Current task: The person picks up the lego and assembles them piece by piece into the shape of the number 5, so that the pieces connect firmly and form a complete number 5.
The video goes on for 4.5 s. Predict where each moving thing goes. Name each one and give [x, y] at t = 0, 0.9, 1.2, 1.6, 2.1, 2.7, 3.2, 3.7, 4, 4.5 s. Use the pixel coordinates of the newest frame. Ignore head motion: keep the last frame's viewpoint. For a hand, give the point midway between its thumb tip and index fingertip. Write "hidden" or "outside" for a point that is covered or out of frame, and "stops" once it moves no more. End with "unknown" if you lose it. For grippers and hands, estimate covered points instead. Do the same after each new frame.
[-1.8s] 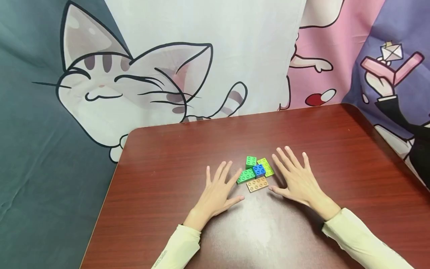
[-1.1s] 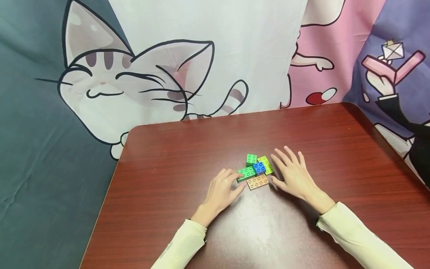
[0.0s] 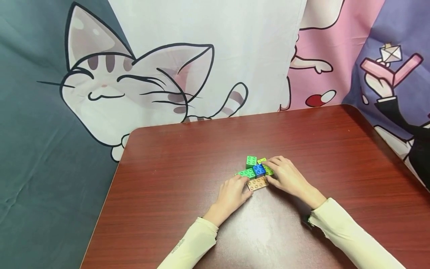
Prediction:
blue 2x2 lego brick: [259, 170] [259, 170] [259, 171] [259, 171] [260, 172] [260, 175] [261, 178] [261, 181] [261, 183] [259, 185]
right hand: [264, 171] [262, 169] [262, 169] [263, 169] [265, 171] [265, 175] [265, 180] [264, 182] [263, 184] [262, 186]

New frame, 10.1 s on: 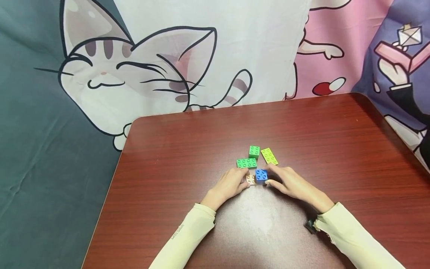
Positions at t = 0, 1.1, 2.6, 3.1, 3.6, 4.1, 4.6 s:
left hand: [249, 182] [255, 177] [260, 177] [260, 178] [246, 169] [242, 168] [239, 172]

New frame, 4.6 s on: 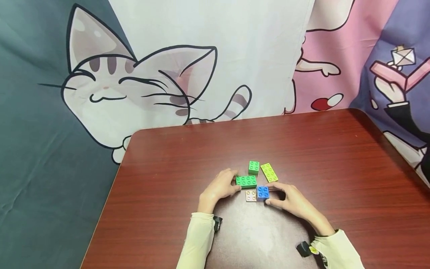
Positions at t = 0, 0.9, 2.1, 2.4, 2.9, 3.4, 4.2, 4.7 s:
green 2x4 lego brick: [247, 182] [256, 186] stops
left hand: [239, 186] [252, 188] [251, 193] stops

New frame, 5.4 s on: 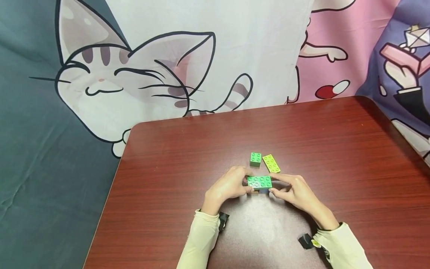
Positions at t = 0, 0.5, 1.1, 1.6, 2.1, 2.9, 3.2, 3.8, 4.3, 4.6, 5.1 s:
left hand: [254, 188] [254, 187] [254, 188] [254, 188] [254, 188] [254, 187] [255, 186] [254, 182] [254, 183] [254, 184] [246, 177]
right hand: [271, 185] [270, 185] [268, 183] [267, 184] [267, 184] [267, 185] [268, 186] [274, 169] [259, 158] [256, 158] [263, 156]

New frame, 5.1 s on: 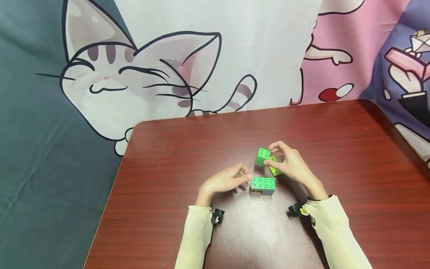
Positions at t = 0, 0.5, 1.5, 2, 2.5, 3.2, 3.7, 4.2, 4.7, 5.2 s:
green 2x2 lego brick: [263, 157] [264, 168] [257, 179] stops
right hand: [267, 157] [268, 169] [262, 181] stops

